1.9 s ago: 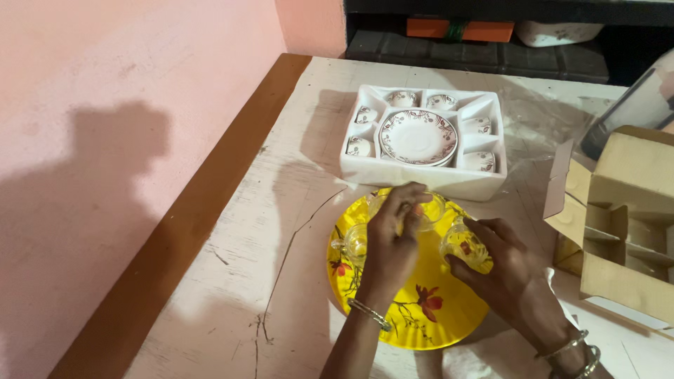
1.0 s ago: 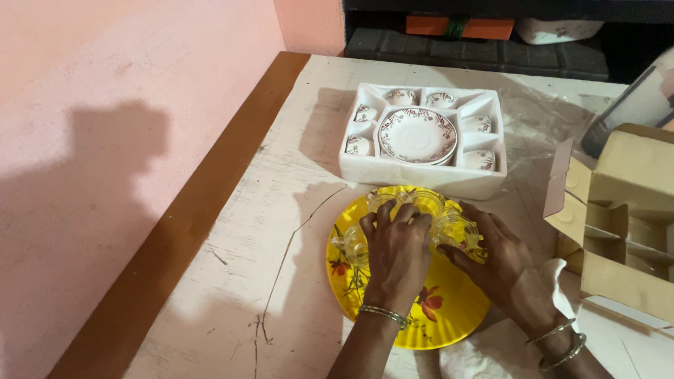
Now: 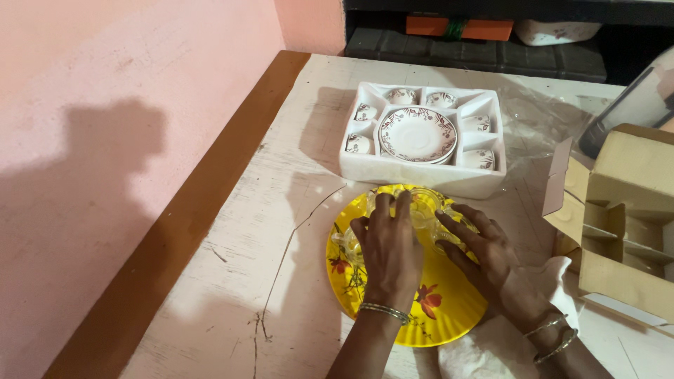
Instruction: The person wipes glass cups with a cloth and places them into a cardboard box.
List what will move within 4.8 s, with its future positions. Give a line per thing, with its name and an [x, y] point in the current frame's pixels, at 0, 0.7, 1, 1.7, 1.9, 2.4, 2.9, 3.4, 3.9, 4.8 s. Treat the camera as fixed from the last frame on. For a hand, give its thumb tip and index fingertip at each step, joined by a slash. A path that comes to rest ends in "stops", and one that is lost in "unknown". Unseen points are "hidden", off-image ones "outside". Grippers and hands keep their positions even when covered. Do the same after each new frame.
clear glass cup: hidden hidden hidden outside outside outside outside outside outside [508, 288]
white cloth: [500, 345] [500, 345] [500, 345] [500, 345] [500, 345] outside outside stops
left hand: [404, 231]/[406, 196] [405, 225]/[406, 203] [406, 226]/[405, 197] [528, 302]/[521, 281] [579, 352]/[564, 309] [604, 340]/[592, 322] [544, 297]/[545, 277] [553, 296]/[558, 293] [559, 299]/[557, 282] [545, 315]/[531, 290]
right hand: [446, 248]/[439, 215] [447, 262]/[452, 215] [484, 348]/[484, 323] [474, 358]/[465, 326] [496, 378]/[499, 325] outside outside outside outside [630, 326]/[615, 292]

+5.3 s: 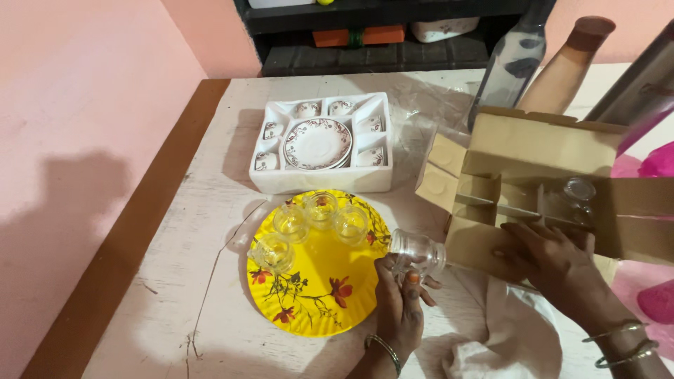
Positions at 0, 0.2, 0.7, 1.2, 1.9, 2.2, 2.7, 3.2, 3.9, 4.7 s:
clear glass cup: [417, 253] [418, 254] [423, 255] [439, 263] [435, 283] [435, 276] [429, 279] [430, 275] [432, 270] [452, 267]
white cloth: [511, 339] [511, 339] [511, 339] [511, 339] [448, 292] [443, 298] [427, 291] [427, 294] [444, 324] [464, 323]
left hand: [414, 272]/[408, 256] [417, 272]/[410, 258] [419, 271]/[412, 260] [426, 273]/[426, 269] [420, 268]/[433, 271] [416, 274]/[424, 284] [408, 269]/[419, 276] [419, 273]/[425, 250] [409, 270]/[419, 280] [437, 287]/[435, 271]
right hand: [503, 260]/[507, 226] [503, 254]/[505, 229] [513, 255]/[516, 233] [487, 309]/[490, 260] [457, 319]/[450, 270] [447, 308]/[456, 248] [425, 305]/[431, 259] [428, 305]/[430, 254] [429, 303]/[436, 256] [486, 263]/[480, 265]

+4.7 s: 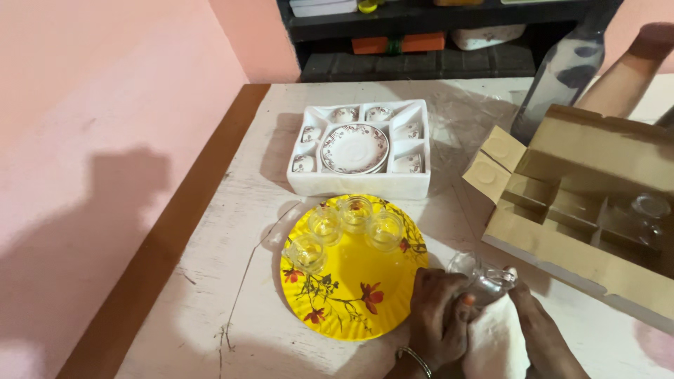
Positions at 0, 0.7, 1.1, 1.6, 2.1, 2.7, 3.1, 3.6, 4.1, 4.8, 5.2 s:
clear glass cup: [480, 280] [464, 267] [458, 266] [458, 262] [460, 266] [452, 268] [454, 270] [457, 272] [461, 274] [461, 273] [445, 275]
white cloth: [495, 337] [476, 326] [478, 325] [475, 329] [497, 332] [492, 334] [478, 327] [483, 347] [543, 361] [517, 340] [509, 360]
left hand: [469, 297]/[467, 280] [452, 282]/[459, 280] [447, 282]/[455, 279] [439, 288]/[452, 278] [445, 283]/[454, 280] [453, 293]/[456, 282] [437, 283]/[444, 276] [449, 280]/[456, 280] [440, 287]/[447, 280] [462, 295]/[428, 257] [452, 298]/[411, 256]
right hand: [519, 278]/[511, 280] [491, 290]/[494, 262] [495, 291]/[488, 271] [492, 294]/[482, 277] [532, 308]/[516, 279] [492, 288]/[475, 257] [497, 280]/[500, 267] [457, 288]/[440, 253] [533, 327]/[510, 297] [486, 279]/[493, 265] [480, 289]/[487, 291]

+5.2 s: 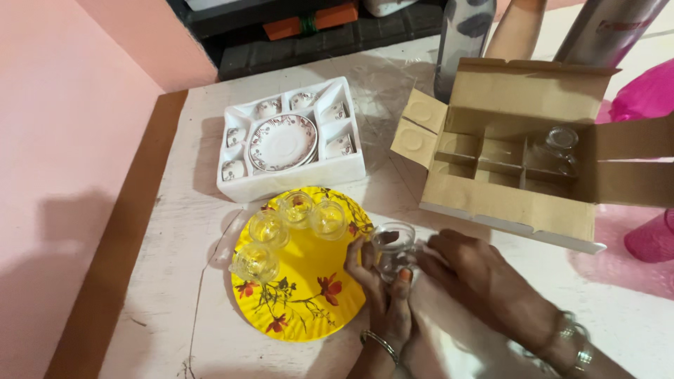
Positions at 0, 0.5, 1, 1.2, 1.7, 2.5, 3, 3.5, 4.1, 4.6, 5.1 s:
clear glass cup: [394, 248] [403, 268] [417, 276] [416, 273] [416, 260] [398, 219] [412, 140] [410, 80] [425, 116] [393, 173] [378, 171]
white cloth: [453, 326] [447, 314] [442, 331] [444, 335] [442, 332] [425, 289] [435, 232] [434, 194] [446, 189] [430, 239] [406, 244]
left hand: [403, 271]/[359, 238] [405, 284]/[389, 245] [415, 292]/[408, 251] [419, 289]/[399, 244] [400, 264]/[398, 228] [396, 241]/[396, 216] [399, 224]/[398, 205] [429, 185]/[429, 167] [283, 157]/[301, 125] [359, 174]/[384, 149] [343, 159]/[373, 149]
right hand: [427, 255]/[435, 254] [434, 262]/[426, 248] [434, 321]/[429, 277] [435, 307]/[431, 269] [435, 298]/[424, 267] [405, 253]/[393, 225] [417, 180]/[415, 156] [414, 113]/[407, 76] [455, 131]/[444, 118] [417, 191]/[411, 182] [404, 209]/[387, 182]

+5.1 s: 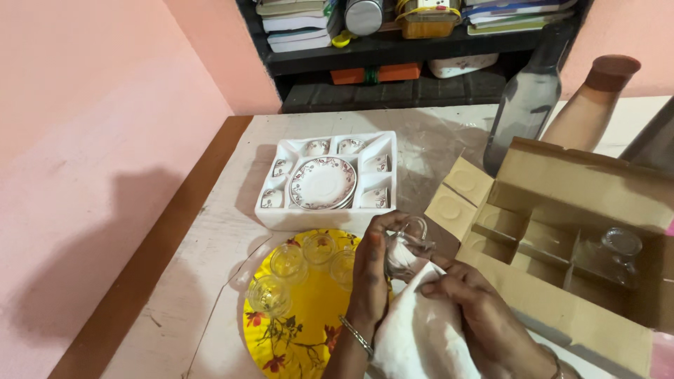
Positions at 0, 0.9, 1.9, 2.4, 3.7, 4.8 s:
clear glass cup: [406, 248] [404, 253] [426, 319] [441, 323] [422, 282] [430, 291]
white cloth: [421, 332] [418, 337] [419, 351] [443, 349] outside outside
left hand: [372, 232]/[405, 226] [357, 225]/[393, 225] [402, 264]/[421, 281] [431, 266]/[432, 266] [411, 284]/[419, 261] [415, 279]/[422, 267]
right hand: [426, 294]/[415, 259] [424, 303]/[405, 261] [417, 345]/[415, 331] [432, 326]/[438, 312] [433, 319]/[426, 294] [433, 317]/[435, 286]

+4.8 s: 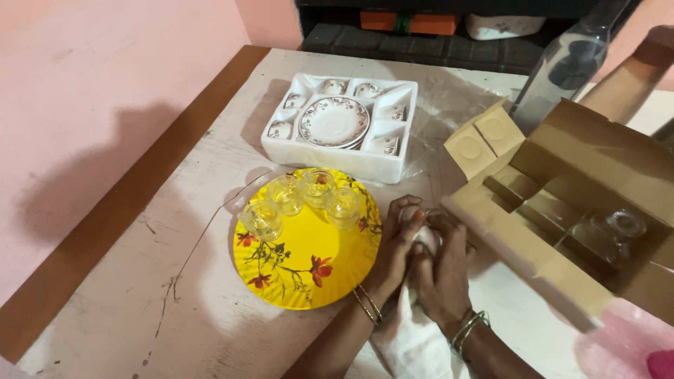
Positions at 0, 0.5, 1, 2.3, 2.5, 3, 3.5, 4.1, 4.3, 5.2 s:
clear glass cup: [423, 226] [430, 228] [439, 229] [444, 235] [444, 234] [445, 230] [448, 233] [453, 236] [452, 237] [446, 238]
white cloth: [413, 332] [434, 302] stops
cardboard box with dividers: [561, 211] [562, 212] [555, 217] [573, 231] stops
bunch of pink plastic tumblers: [661, 364] [661, 364] [661, 364] [661, 364] [661, 364] [661, 364] [661, 364] [661, 364] [661, 364] outside
left hand: [410, 214]/[419, 205] [413, 209]/[423, 206] [419, 211]/[429, 209] [429, 217]/[437, 212] [429, 216]/[438, 213] [429, 212]/[437, 208] [433, 215]/[441, 213] [437, 216]/[443, 211] [436, 217]/[441, 207] [431, 220]/[436, 214]
right hand: [422, 249]/[429, 221] [605, 199]/[602, 190] [598, 233]/[607, 209] outside outside outside outside outside outside outside

